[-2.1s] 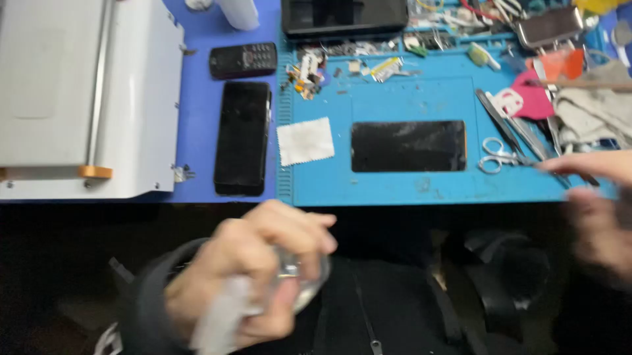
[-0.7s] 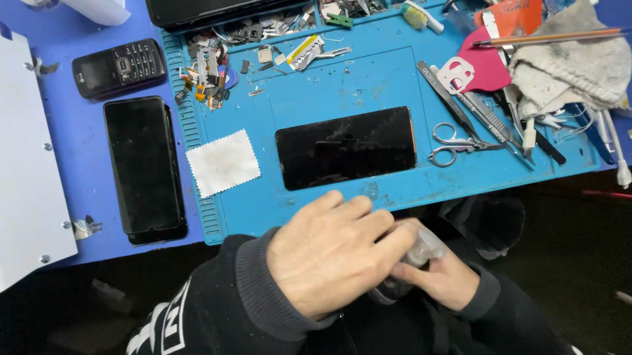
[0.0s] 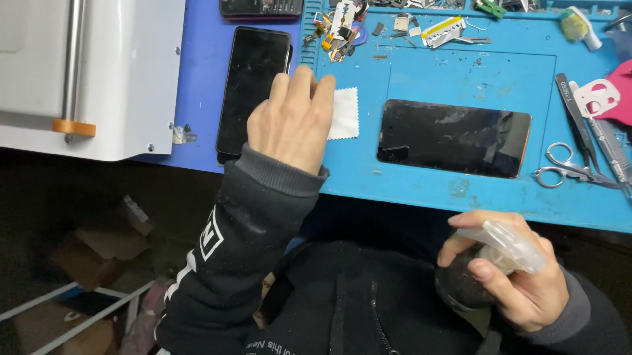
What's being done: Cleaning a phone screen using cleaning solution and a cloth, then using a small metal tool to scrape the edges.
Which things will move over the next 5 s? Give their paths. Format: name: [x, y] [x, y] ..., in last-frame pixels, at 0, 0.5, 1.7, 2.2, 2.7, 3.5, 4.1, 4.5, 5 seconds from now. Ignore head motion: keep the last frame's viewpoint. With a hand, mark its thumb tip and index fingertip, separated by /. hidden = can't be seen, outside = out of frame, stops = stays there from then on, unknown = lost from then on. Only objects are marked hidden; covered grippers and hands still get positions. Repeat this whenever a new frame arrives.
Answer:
clear spray bottle: [481, 268] [457, 242] [419, 114] [294, 13] outside hidden hidden hidden hidden
white cleaning cloth: [339, 113] [344, 116] [369, 112] [386, 135] [381, 141] [507, 198] [531, 140] [476, 132] [499, 140]
black smartphone with orange edge: [453, 138] [453, 138] [453, 138] [453, 138] [453, 138] [453, 138] [474, 138] [478, 143] [477, 146]
left hand: [312, 99]/[320, 81] [334, 127]/[324, 109] [326, 108]/[339, 84] [339, 121]/[338, 103] [345, 124]/[346, 102] [400, 134]/[392, 106] [430, 166]/[446, 50] [424, 159]/[430, 40] [424, 156]/[436, 39]
right hand: [475, 257]/[464, 219] [483, 217]/[447, 175] [430, 80]/[398, 119] unknown

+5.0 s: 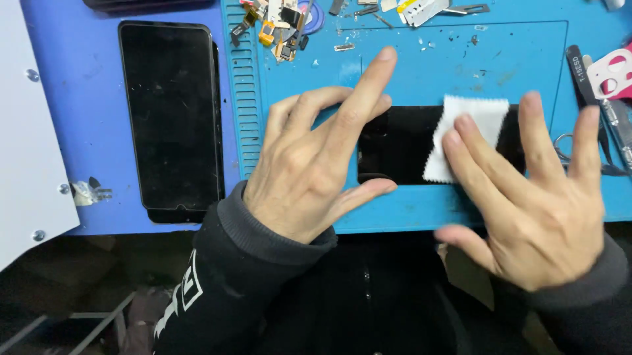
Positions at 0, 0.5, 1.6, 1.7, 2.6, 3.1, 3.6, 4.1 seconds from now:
white cleaning cloth: [466, 138] [500, 143] [412, 133] [435, 156] [395, 140] [449, 161] [380, 128] [376, 126]
left hand: [381, 196]/[377, 59] [386, 201]/[381, 69] [387, 199]/[376, 73] [387, 199]/[371, 74] [381, 198]/[362, 77] [374, 203]/[352, 93] [368, 201]/[320, 98] [366, 190]/[339, 139]
right hand: [420, 242]/[433, 147] [447, 224]/[461, 146] [411, 216]/[414, 139] [416, 221]/[419, 145] [401, 209]/[399, 142] [439, 221]/[435, 161] [374, 206]/[371, 133] [371, 211]/[370, 137]

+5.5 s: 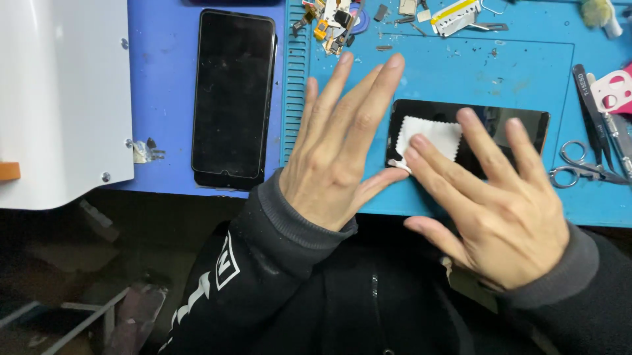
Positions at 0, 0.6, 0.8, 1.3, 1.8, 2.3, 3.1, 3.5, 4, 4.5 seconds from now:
white cleaning cloth: [427, 144] [433, 146] [409, 157] [397, 151] [432, 132] [476, 149] [453, 147] [434, 165] [510, 158] [432, 127]
black smartphone with orange edge: [468, 140] [467, 138] [463, 136] [462, 142] [473, 139] [475, 139] [478, 141] [479, 144] [476, 146] [483, 139]
left hand: [404, 179]/[393, 70] [407, 222]/[397, 80] [409, 222]/[395, 79] [411, 224]/[387, 81] [414, 225]/[391, 82] [414, 226]/[395, 85] [416, 228]/[397, 91] [415, 230]/[397, 93] [412, 231]/[396, 92] [414, 226]/[400, 83]
right hand: [409, 212]/[413, 140] [411, 209]/[412, 139] [408, 218]/[405, 149] [400, 215]/[397, 153] [415, 206]/[418, 139] [442, 217]/[450, 149] [442, 219]/[450, 150] [435, 235]/[439, 166] [482, 222]/[498, 153] [432, 199]/[451, 121]

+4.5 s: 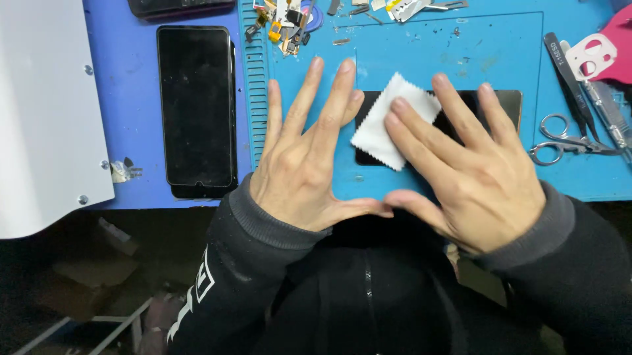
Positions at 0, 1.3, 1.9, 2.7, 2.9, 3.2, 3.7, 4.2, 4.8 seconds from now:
white cleaning cloth: [396, 120] [411, 125] [447, 127] [418, 120] [441, 114] [451, 115] [454, 120] [455, 142] [496, 133]
left hand: [389, 219]/[351, 82] [376, 173]/[356, 81] [378, 172]/[356, 77] [379, 169]/[359, 72] [377, 170]/[359, 74] [377, 170]/[359, 73] [379, 171]/[360, 70] stops
right hand: [405, 191]/[413, 112] [415, 188]/[417, 113] [428, 194]/[428, 122] [429, 185]/[439, 114] [435, 183]/[444, 114] [441, 180]/[452, 113] [448, 186]/[462, 116] [457, 196]/[476, 128] [466, 192]/[489, 124]

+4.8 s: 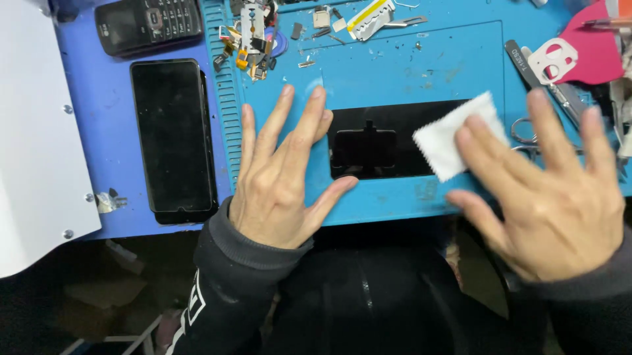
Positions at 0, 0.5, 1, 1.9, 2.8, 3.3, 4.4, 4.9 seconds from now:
white cleaning cloth: [460, 136] [457, 140] [460, 141] [468, 122] [468, 116] [463, 129] [386, 134] [451, 132]
right hand: [439, 197]/[453, 128] [436, 195]/[451, 129] [446, 193]/[463, 129] [445, 181]/[473, 117] [436, 187]/[459, 116] [438, 188]/[456, 120] [394, 197]/[404, 124] [429, 210]/[435, 142]

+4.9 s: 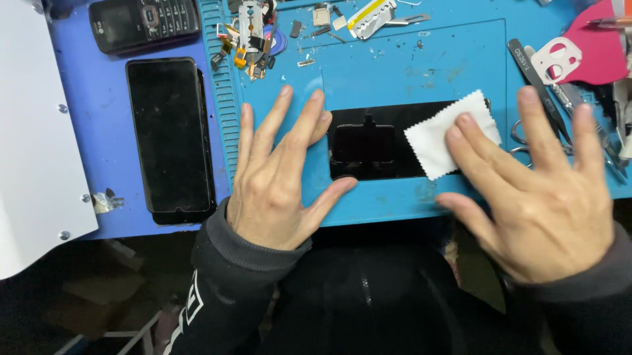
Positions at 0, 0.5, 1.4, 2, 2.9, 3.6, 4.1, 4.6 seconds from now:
white cleaning cloth: [452, 134] [434, 165] [465, 158] [471, 143] [369, 150] [402, 153] [386, 159] [397, 175]
black smartphone with orange edge: [408, 140] [407, 144] [410, 144] [410, 139] [411, 134] [428, 137] [430, 142] [439, 156]
metal scraper knife: [571, 105] [571, 105] [571, 105] [571, 105] [571, 105] [569, 101] [599, 137] outside
white skull-shaped pry card: [556, 60] [556, 60] [556, 60] [556, 60] [556, 60] [556, 60] [548, 75] [540, 92]
left hand: [348, 186]/[311, 96] [348, 187]/[310, 100] [347, 186]/[310, 103] [346, 183]/[311, 99] [344, 179]/[313, 100] [408, 176]/[417, 91] [383, 182]/[418, 91] [396, 195]/[417, 114]
right hand: [431, 212]/[436, 144] [426, 229]/[431, 159] [443, 226]/[457, 160] [455, 204]/[473, 140] [368, 221]/[375, 150] [587, 123]/[601, 115] unknown

